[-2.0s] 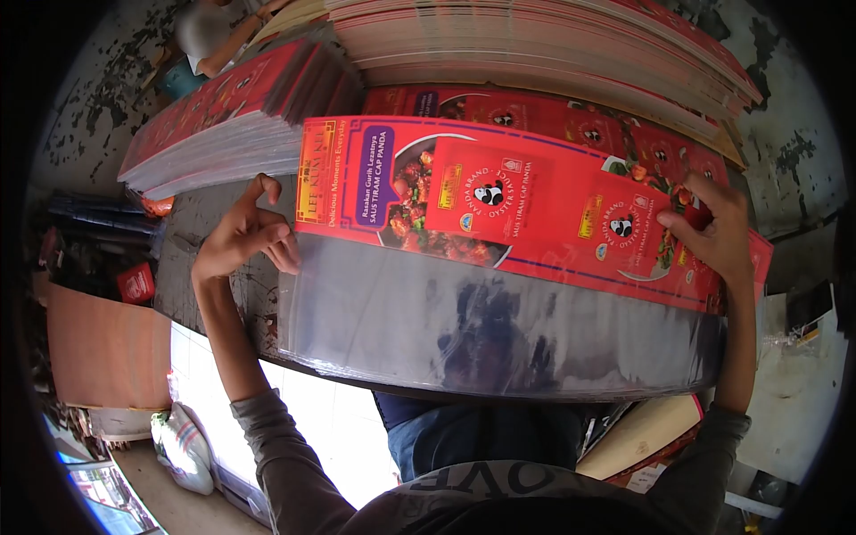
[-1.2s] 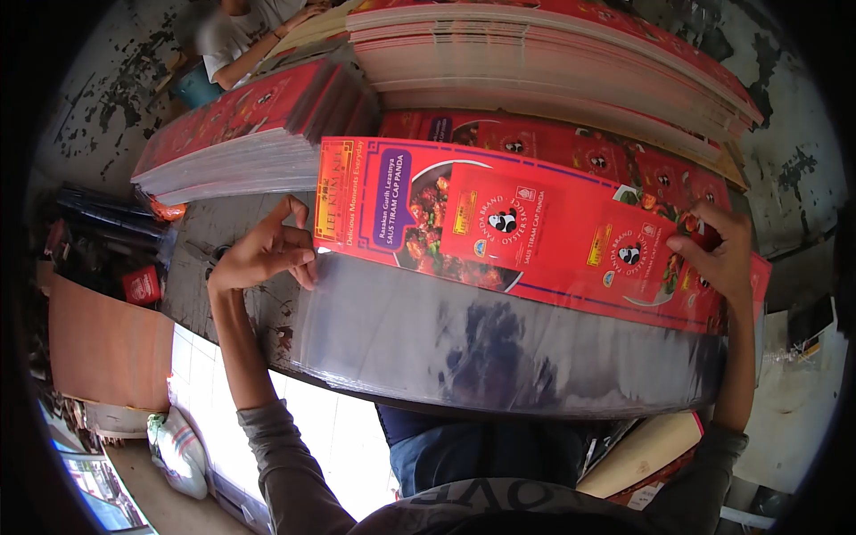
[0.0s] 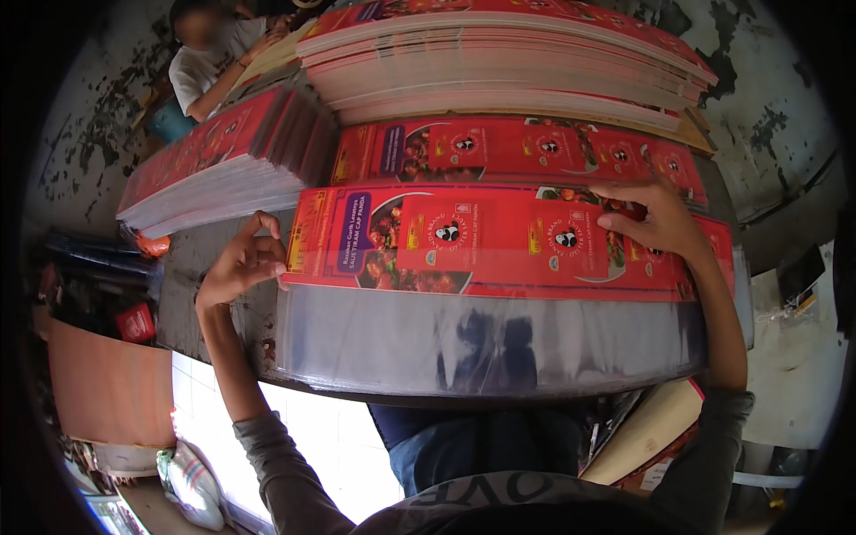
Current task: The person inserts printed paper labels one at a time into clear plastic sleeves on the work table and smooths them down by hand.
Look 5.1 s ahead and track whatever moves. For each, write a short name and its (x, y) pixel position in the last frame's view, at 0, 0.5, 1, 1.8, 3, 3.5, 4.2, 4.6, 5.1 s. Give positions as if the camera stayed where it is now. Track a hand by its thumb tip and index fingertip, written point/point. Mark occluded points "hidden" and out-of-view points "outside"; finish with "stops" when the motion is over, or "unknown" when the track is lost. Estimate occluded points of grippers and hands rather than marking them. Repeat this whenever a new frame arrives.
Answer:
clear plastic sleeve: (495, 332) (501, 331) (510, 333) stops
left hand: (284, 268)/(276, 234) (293, 230)/(282, 206) (356, 230)/(356, 192) (345, 226)/(338, 196) stops
right hand: (598, 224)/(591, 186) (683, 192)/(660, 132) (705, 247)/(699, 203) (707, 238)/(710, 216) stops

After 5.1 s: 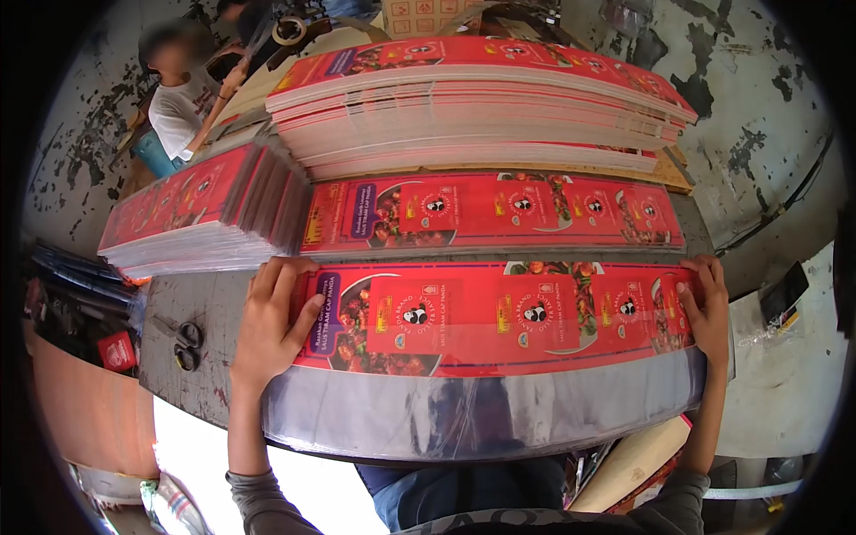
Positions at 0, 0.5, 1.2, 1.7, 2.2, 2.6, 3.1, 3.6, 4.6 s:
right hand: (682, 285)/(687, 265) (682, 285)/(686, 264) (682, 284)/(686, 264) (682, 284)/(686, 264) (682, 285)/(685, 264) (685, 284)/(685, 263) (686, 285)/(684, 265) (617, 346)/(653, 279) (573, 362)/(626, 292)

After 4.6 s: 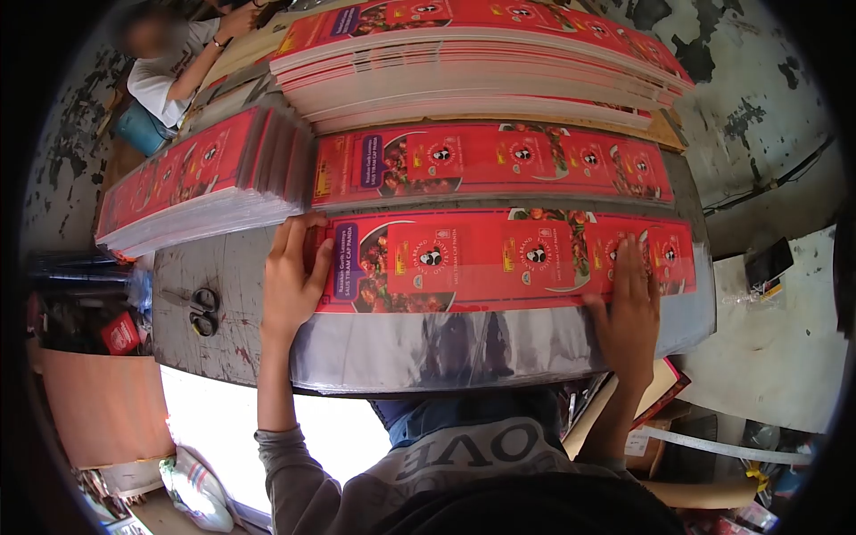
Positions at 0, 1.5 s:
left hand: (321, 240)/(319, 222) (462, 284)/(456, 271)
right hand: (569, 301)/(617, 242) (489, 303)/(493, 268)

